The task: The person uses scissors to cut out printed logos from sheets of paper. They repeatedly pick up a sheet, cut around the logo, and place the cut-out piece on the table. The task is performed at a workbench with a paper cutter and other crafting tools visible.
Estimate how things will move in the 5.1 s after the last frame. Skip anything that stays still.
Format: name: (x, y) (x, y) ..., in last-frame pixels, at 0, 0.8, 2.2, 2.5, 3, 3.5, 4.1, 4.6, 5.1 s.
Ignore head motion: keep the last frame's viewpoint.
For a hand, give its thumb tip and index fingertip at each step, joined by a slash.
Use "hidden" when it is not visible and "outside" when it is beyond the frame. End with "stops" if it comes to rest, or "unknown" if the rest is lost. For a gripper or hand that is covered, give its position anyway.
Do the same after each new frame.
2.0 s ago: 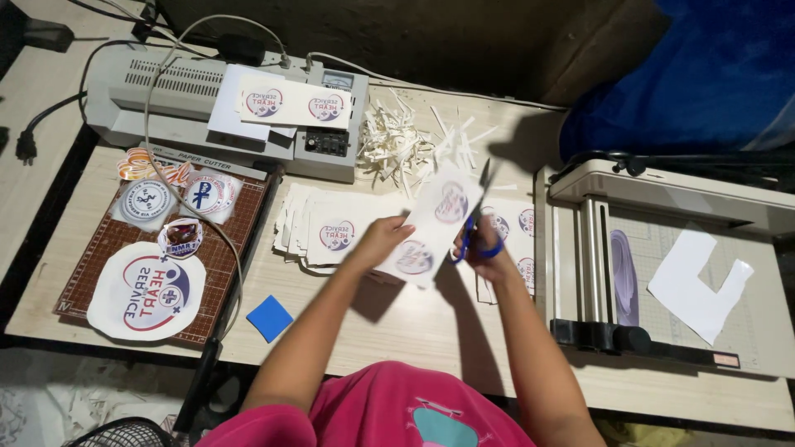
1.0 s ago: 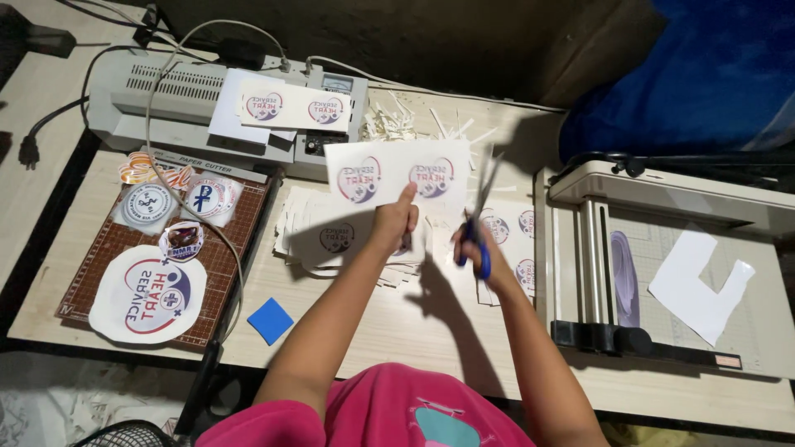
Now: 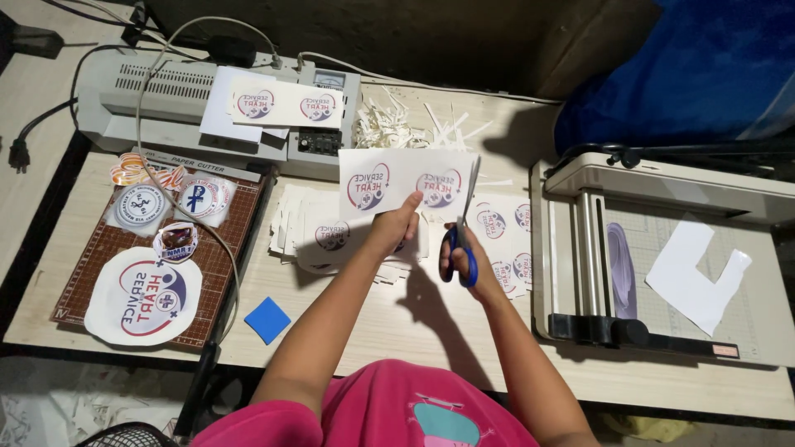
blue-handled scissors: (461, 231) (471, 231) (443, 245) (448, 249) (465, 253) (474, 255) (478, 219) (517, 206) (462, 239)
narrow paper sheet with two heart logos: (405, 185) (401, 198) (431, 154) (437, 159) (453, 179) (456, 201) (434, 223) (424, 206) (389, 175)
left hand: (416, 191)/(406, 233) (406, 212)/(392, 233) (409, 181)/(410, 180) (415, 183)/(416, 184) (431, 200)/(434, 200) (437, 219)/(439, 215) (411, 229)/(415, 223) (422, 250)/(435, 246) (411, 181)/(414, 196)
right hand: (453, 248)/(445, 226) (469, 232)/(455, 225) (429, 265)/(428, 246) (431, 260)/(433, 245) (443, 249)/(444, 232) (455, 238)/(457, 218) (473, 227)/(462, 229) (486, 211)/(506, 190) (462, 272)/(449, 221)

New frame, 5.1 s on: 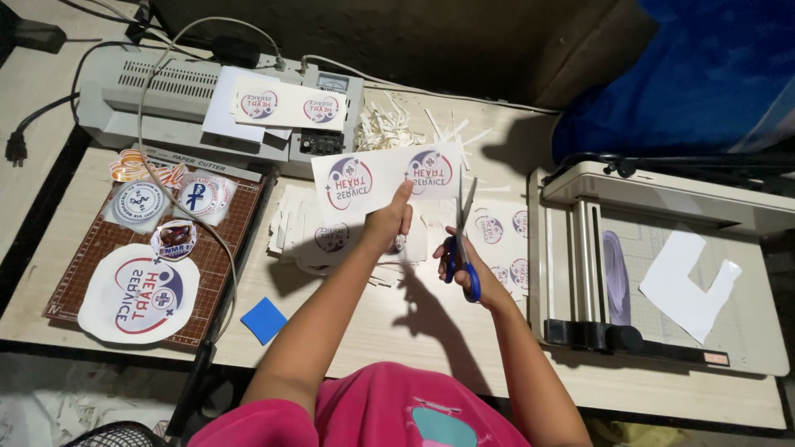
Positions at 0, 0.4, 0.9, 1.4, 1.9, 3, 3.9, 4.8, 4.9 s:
blue-handled scissors: (460, 242) (454, 236) (458, 235) (495, 248) (514, 246) (435, 241) (388, 234) (449, 222) (456, 225)
narrow paper sheet with two heart logos: (389, 178) (389, 182) (401, 187) (416, 192) (487, 240) stops
paper sheet with two heart logos: (345, 237) (345, 237) (345, 237) (345, 237) (345, 237) (345, 237) (337, 238) (373, 232) (380, 231)
left hand: (411, 184)/(413, 198) (412, 186)/(413, 209) (419, 197)/(402, 242) (416, 215)/(412, 210) (472, 264)/(470, 263) (353, 242)/(337, 215) (325, 243)/(305, 227) (317, 204)/(320, 198) (312, 200)/(325, 199)
right hand: (460, 275)/(447, 224) (442, 262)/(439, 232) (445, 252)/(442, 232) (475, 253)/(498, 239) (511, 260)/(526, 242) (421, 252)/(435, 231) (396, 262)/(390, 227) (427, 233)/(445, 213) (435, 235)/(449, 214)

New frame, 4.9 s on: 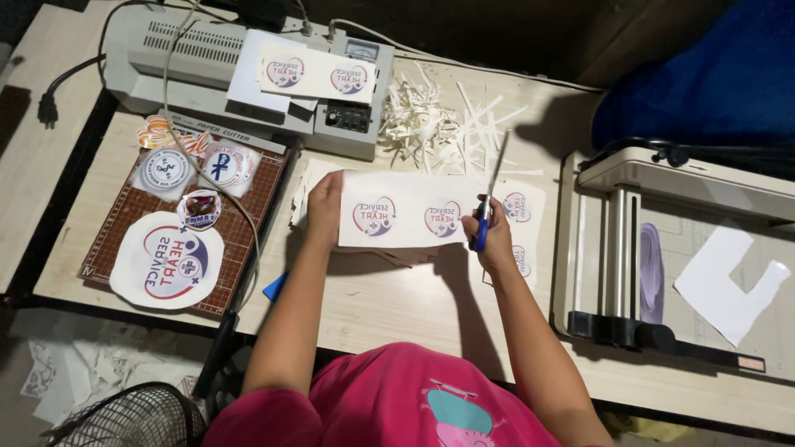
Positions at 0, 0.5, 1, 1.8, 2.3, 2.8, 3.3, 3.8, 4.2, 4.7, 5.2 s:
blue-handled scissors: (486, 209) (505, 201) (463, 238) (474, 230) (471, 234) (496, 207) (461, 256) (456, 246) (468, 241) (485, 244) (495, 242)
paper sheet with two heart logos: (407, 211) (406, 171) (392, 167) (409, 177) (412, 181) (448, 183) (427, 111) (443, 123) (459, 142) (476, 166) (483, 181)
left hand: (340, 176)/(352, 175) (408, 189)/(419, 194) (397, 180)/(412, 184) (412, 192)/(426, 209) (414, 199)/(422, 218) (427, 195)/(425, 194) (393, 146)/(392, 158) (407, 154)/(402, 166) (423, 171)/(421, 180) (441, 189)/(444, 188) (447, 202)/(446, 205)
right hand: (463, 218)/(479, 197) (481, 218)/(493, 197) (462, 271)/(449, 223) (462, 248)/(457, 223) (462, 241)/(459, 233) (465, 224)/(481, 200) (457, 291)/(447, 242) (441, 273)/(441, 246) (450, 252)/(450, 235) (459, 240)/(459, 227) (472, 231)/(472, 212)

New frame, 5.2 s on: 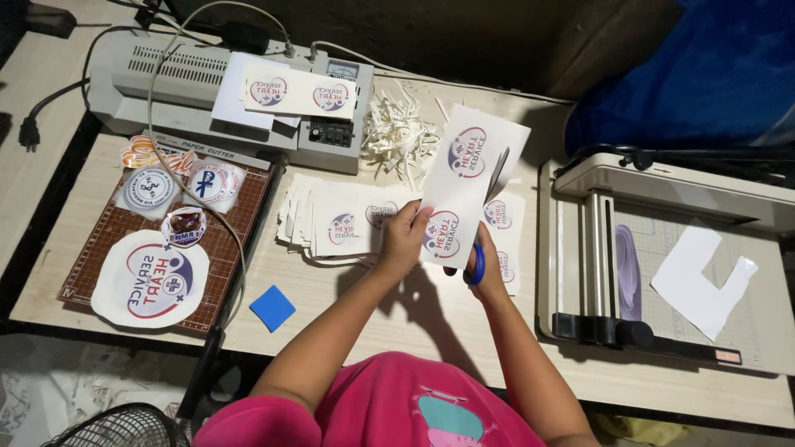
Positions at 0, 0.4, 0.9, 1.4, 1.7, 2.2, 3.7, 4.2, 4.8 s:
blue-handled scissors: (478, 248) (480, 251) (479, 250) (465, 258) (467, 260) (469, 250) (470, 247) (468, 242) (471, 238)
paper sheet with two heart logos: (465, 190) (464, 201) (457, 208) (442, 199) (447, 202) (443, 212) (406, 183) (408, 190) (404, 198)
left hand: (431, 210)/(430, 214) (431, 218)/(433, 215) (427, 227)/(429, 222) (415, 219)/(417, 217) (420, 223)/(421, 224) (417, 226)/(418, 226) (416, 191)/(419, 212) (413, 197)/(411, 227) (406, 216)/(401, 234)
right hand: (456, 238)/(455, 220) (466, 233)/(462, 214) (459, 235)/(464, 214) (443, 248)/(451, 218) (448, 242)/(452, 218) (452, 232)/(451, 216) (464, 285)/(453, 234) (456, 270)/(450, 236) (479, 247)/(448, 245)

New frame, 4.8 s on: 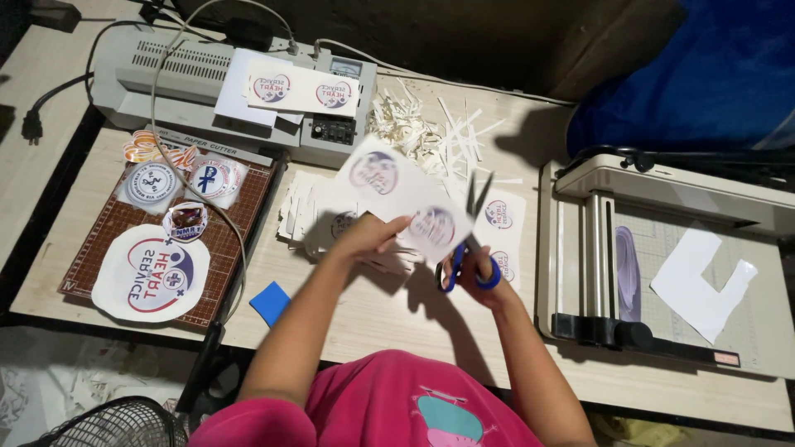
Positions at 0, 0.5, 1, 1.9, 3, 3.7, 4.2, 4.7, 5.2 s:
blue-handled scissors: (471, 238) (482, 213) (447, 253) (460, 247) (478, 257) (489, 249) (483, 250) (478, 254) (486, 247)
paper sheet with two heart logos: (404, 199) (437, 168) (422, 133) (445, 155) (459, 196) (464, 209) (455, 211) (452, 210) (427, 207)
left hand: (406, 217)/(401, 234) (416, 181)/(406, 194) (400, 150)/(388, 168) (419, 168)/(413, 186) (435, 205)/(436, 216) (441, 216)/(444, 231) (432, 219)/(435, 228) (430, 218)/(434, 227) (411, 217)/(417, 221)
right hand: (478, 248)/(448, 246) (456, 227)/(470, 202) (444, 284)/(432, 245) (442, 255)/(443, 240) (458, 240)/(463, 218) (463, 233)/(474, 206) (462, 234)/(468, 212) (456, 240)/(463, 217) (468, 249)/(482, 235)

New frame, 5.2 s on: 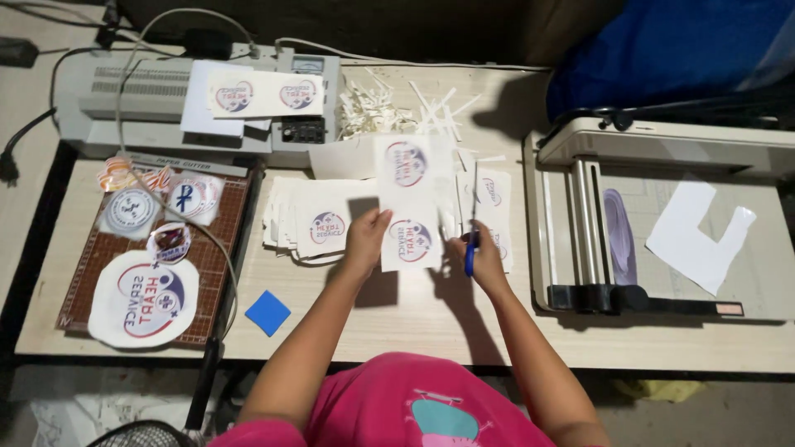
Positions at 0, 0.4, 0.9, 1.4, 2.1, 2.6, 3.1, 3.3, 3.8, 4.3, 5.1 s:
blue-handled scissors: (472, 236) (513, 242) (501, 234) (500, 230) (497, 231) (497, 233) (495, 236) (497, 235) (500, 239) (496, 225) (452, 210)
paper sheet with two heart logos: (407, 202) (458, 232) (487, 219) stops
curled paper sheet with two heart logos: (348, 159) (348, 159) (348, 159) (348, 159) (348, 159) (348, 159) (348, 159) (368, 162) (380, 162) (385, 204) (398, 259)
blank white paper offcut strip: hidden (442, 157) (442, 157) (442, 157) (443, 158) (428, 146) (439, 164) stops
left hand: (391, 214)/(398, 218) (443, 241)/(441, 243) (471, 217)/(471, 219) (483, 173)/(482, 168) (431, 141)/(430, 141) (427, 146)/(423, 144) (420, 165)/(419, 159) (385, 159)/(386, 142) (353, 156)/(356, 139) (368, 213)/(368, 209) (383, 252)/(387, 250)
right hand: (453, 240)/(468, 223) (495, 243)/(525, 229) (485, 247)/(514, 229) (486, 245)/(514, 227) (484, 246)/(511, 227) (483, 248)/(511, 229) (485, 250)/(512, 231) (487, 250)/(514, 231) (487, 251)/(515, 232) (478, 226)/(489, 218) (430, 229)/(440, 199)

